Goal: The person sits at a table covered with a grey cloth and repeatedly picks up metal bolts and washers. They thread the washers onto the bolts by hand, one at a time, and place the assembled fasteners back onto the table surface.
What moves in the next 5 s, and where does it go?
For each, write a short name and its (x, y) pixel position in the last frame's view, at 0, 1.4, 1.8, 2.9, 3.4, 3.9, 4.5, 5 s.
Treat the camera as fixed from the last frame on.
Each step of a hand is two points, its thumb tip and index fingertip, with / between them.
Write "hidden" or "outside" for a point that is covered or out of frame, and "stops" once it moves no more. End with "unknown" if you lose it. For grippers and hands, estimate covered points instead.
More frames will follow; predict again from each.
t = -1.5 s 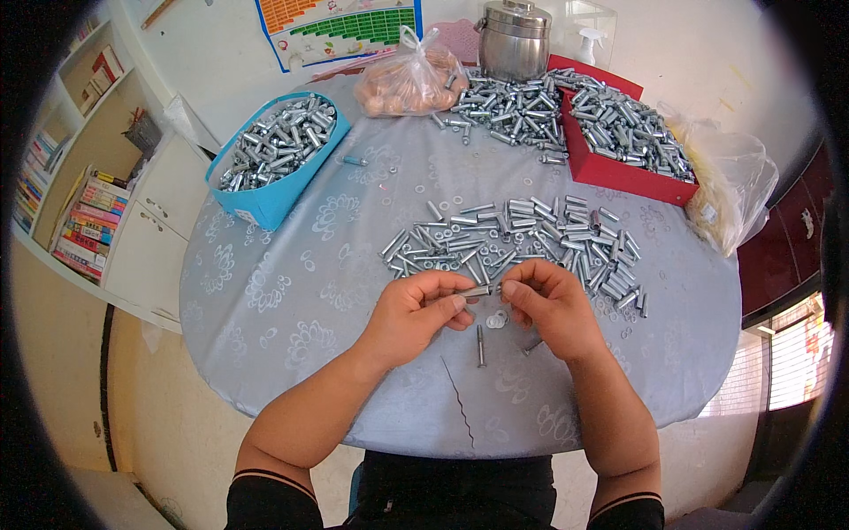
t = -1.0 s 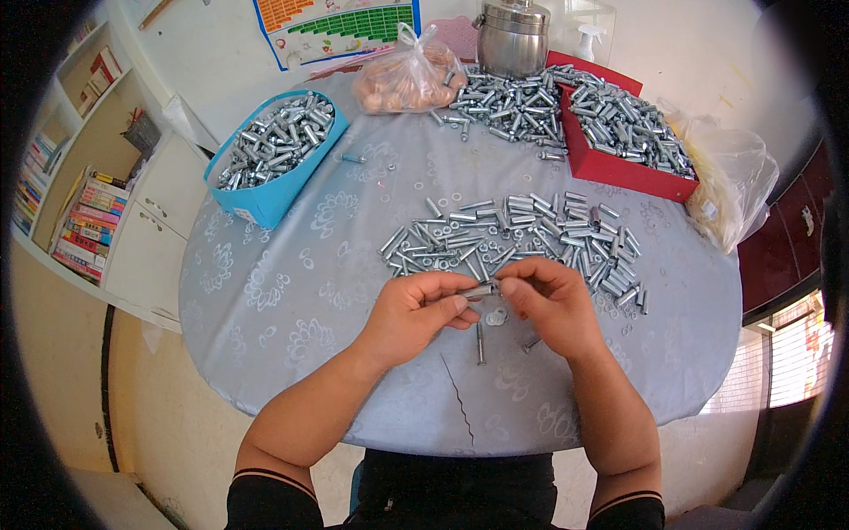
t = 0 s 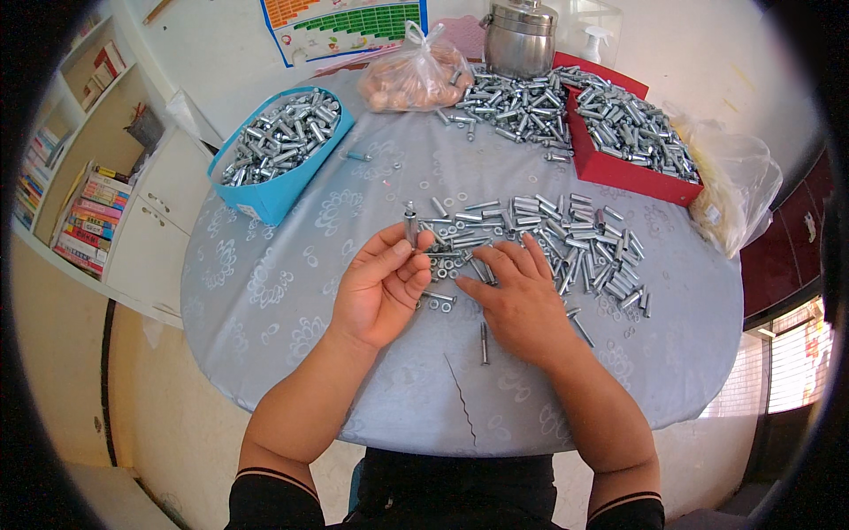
silver expansion bolt with sleeve: (411, 228) (437, 245) (458, 266) (482, 289) (481, 285) (483, 284) (479, 287) (432, 241)
flat metal washer: (410, 215) (441, 233) hidden hidden hidden hidden hidden hidden
left hand: (397, 245)/(409, 226) (419, 258)/(431, 240) (442, 276)/(454, 259) (464, 297)/(476, 283) (462, 293)/(473, 280) (464, 296)/(477, 280) (457, 290)/(475, 279) (419, 249)/(432, 238)
right hand: (490, 300)/(471, 286) (487, 304)/(479, 297) (494, 283)/(499, 277) (508, 276)/(505, 278) (505, 282)/(504, 275) (508, 278)/(504, 271) (501, 294)/(501, 277) (499, 291)/(498, 270)

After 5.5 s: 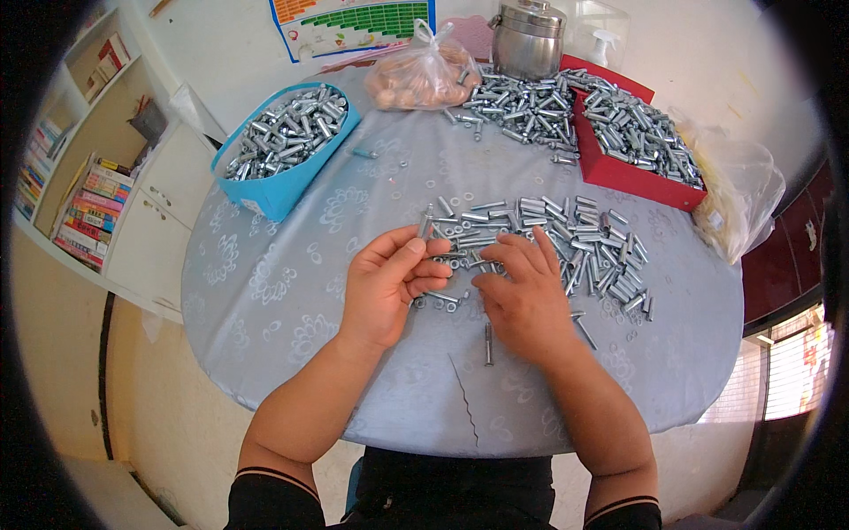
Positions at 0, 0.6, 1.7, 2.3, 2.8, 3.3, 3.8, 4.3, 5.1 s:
silver expansion bolt with sleeve: (426, 227) (463, 261) (468, 274) (471, 277) (475, 279) (480, 281) stops
left hand: (414, 242)/(427, 230) (450, 269)/(459, 253) (459, 284)/(467, 264) (460, 283)/(468, 263) (463, 289)/(471, 270) (467, 293)/(475, 275) stops
right hand: (492, 292)/(476, 277) (491, 311)/(486, 299) (517, 282)/(517, 263) (509, 292)/(505, 273) (511, 288)/(507, 269) (507, 286)/(506, 275) (506, 285)/(506, 282) (504, 292)/(507, 284) (502, 292)/(505, 284)

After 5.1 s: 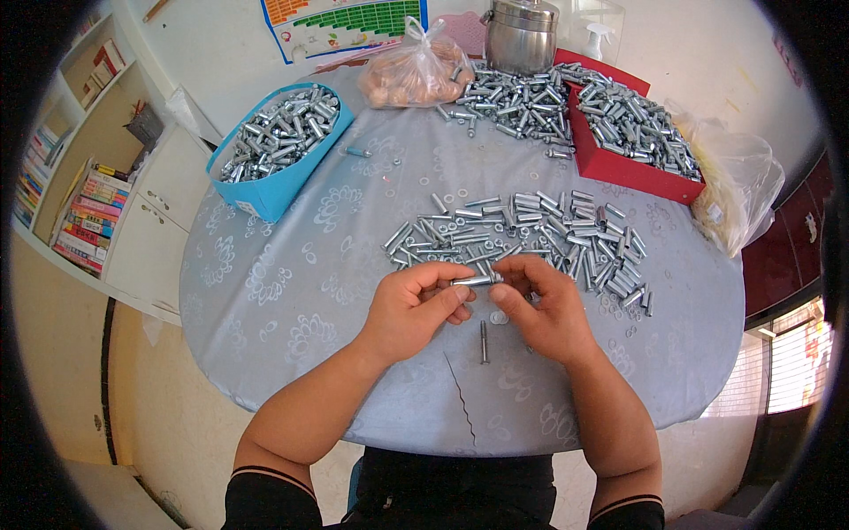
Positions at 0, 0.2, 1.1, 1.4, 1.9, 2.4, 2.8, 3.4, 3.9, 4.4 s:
silver expansion bolt with sleeve: (475, 281) (478, 290) (474, 285) (477, 289) (476, 283) (474, 281) (474, 282) (482, 283) (484, 285) (486, 308)

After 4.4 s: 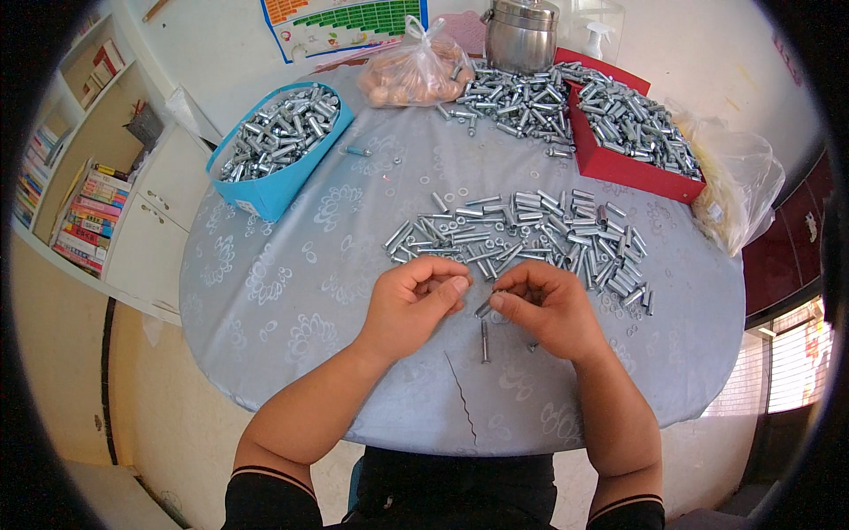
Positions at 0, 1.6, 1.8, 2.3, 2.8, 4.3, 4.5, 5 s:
silver expansion bolt with sleeve: (487, 307) (494, 140) stops
silver threaded bolt: hidden (449, 299) (448, 302) (456, 272) (451, 261) (461, 271) (459, 270) (470, 274)
silver metal sleeve: hidden (512, 298) (512, 298) (511, 293) (507, 261) (469, 272) (468, 270) (477, 274)
flat metal washer: hidden (496, 317) (496, 317) (496, 317) (496, 317) (496, 315) (495, 315) (506, 277)
left hand: (459, 282)/(467, 275) (438, 274)/(444, 258) (451, 304)/(461, 288) (455, 287)/(458, 266) (431, 258)/(433, 242) (453, 280)/(460, 265) (452, 278)/(460, 264) (459, 282)/(466, 266)
right hand: (496, 300)/(500, 294) (593, 232)/(579, 228) (590, 232)/(578, 229) (512, 298)/(517, 280) (518, 273)/(520, 255) (506, 321)/(506, 310) (505, 316)/(504, 308) (512, 280)/(513, 275)

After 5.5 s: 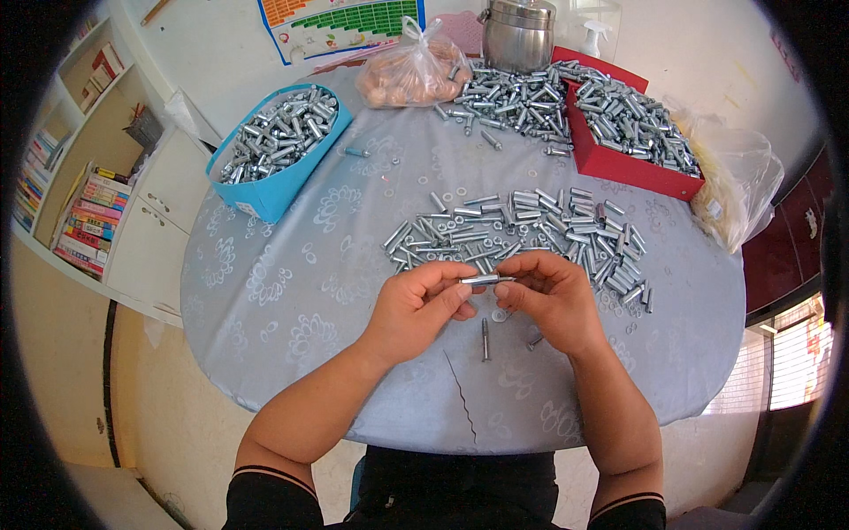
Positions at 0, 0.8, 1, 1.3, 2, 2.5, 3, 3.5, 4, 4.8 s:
silver threaded bolt: (475, 280) (440, 248) (440, 249) (446, 253) (453, 257) (462, 265) (454, 255) (456, 257) (458, 260) (467, 270)
silver metal sleeve: (482, 280) (445, 246) (446, 248) (451, 252) (459, 255) (468, 264) (459, 252) (461, 254) (463, 258) (472, 269)
flat metal washer: (499, 278) (461, 242) (462, 244) (467, 248) (473, 253) (484, 264) (475, 251) (477, 254) (479, 257) (489, 271)
small spring washer: hidden hidden hidden hidden (501, 248) (488, 264) hidden hidden hidden hidden
silver hex nut: hidden hidden hidden hidden hidden hidden hidden hidden (499, 253) (500, 273)
left hand: (464, 288)/(472, 272) (426, 256)/(434, 242) (429, 259)/(438, 243) (434, 262)/(442, 246) (443, 268)/(450, 253) (450, 274)/(459, 259) (441, 264)/(450, 249) (443, 266)/(452, 250) (445, 270)/(454, 255) (454, 279)/(464, 264)
right hand: (501, 291)/(502, 271) (534, 262)/(533, 250) (516, 274)/(509, 263) (513, 270)/(515, 262) (506, 253)/(508, 248) (495, 268)/(494, 259) (509, 262)/(506, 250) (503, 269)/(502, 256) (501, 265)/(504, 252) (505, 277)/(505, 273)

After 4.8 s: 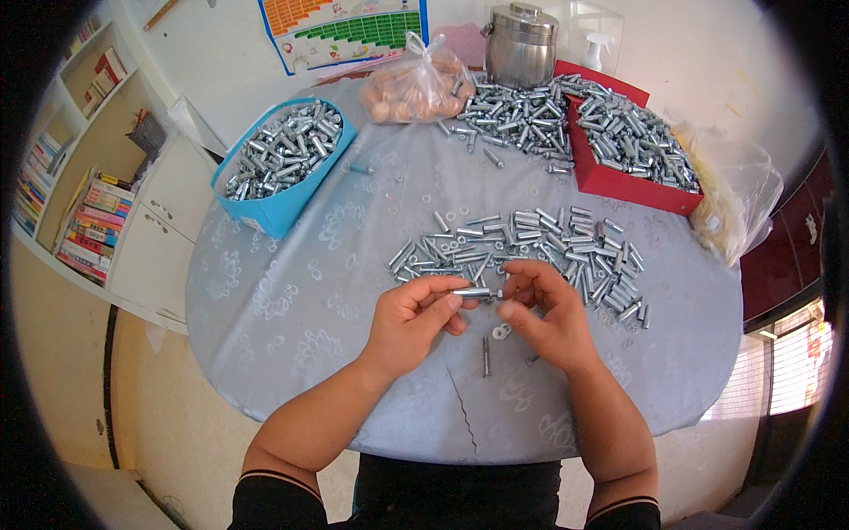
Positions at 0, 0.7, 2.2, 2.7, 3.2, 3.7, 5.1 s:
silver threaded bolt: (468, 291) (469, 299) (472, 300) (492, 317) hidden hidden hidden
silver metal sleeve: (474, 291) (475, 299) (477, 300) (497, 315) hidden hidden hidden
silver threaded bolt: hidden hidden hidden hidden hidden (429, 270) (445, 279)
left hand: (456, 299)/(466, 284) (456, 306)/(466, 290) (457, 307)/(467, 291) (440, 293)/(448, 278) (385, 254)/(389, 242) (427, 278)/(422, 263) (441, 285)/(439, 276)
right hand: (505, 297)/(505, 293) (497, 314)/(499, 301) (498, 313)/(499, 298) (515, 316)/(507, 306) (593, 243)/(581, 226) (571, 252)/(561, 252) (503, 278)/(506, 246)

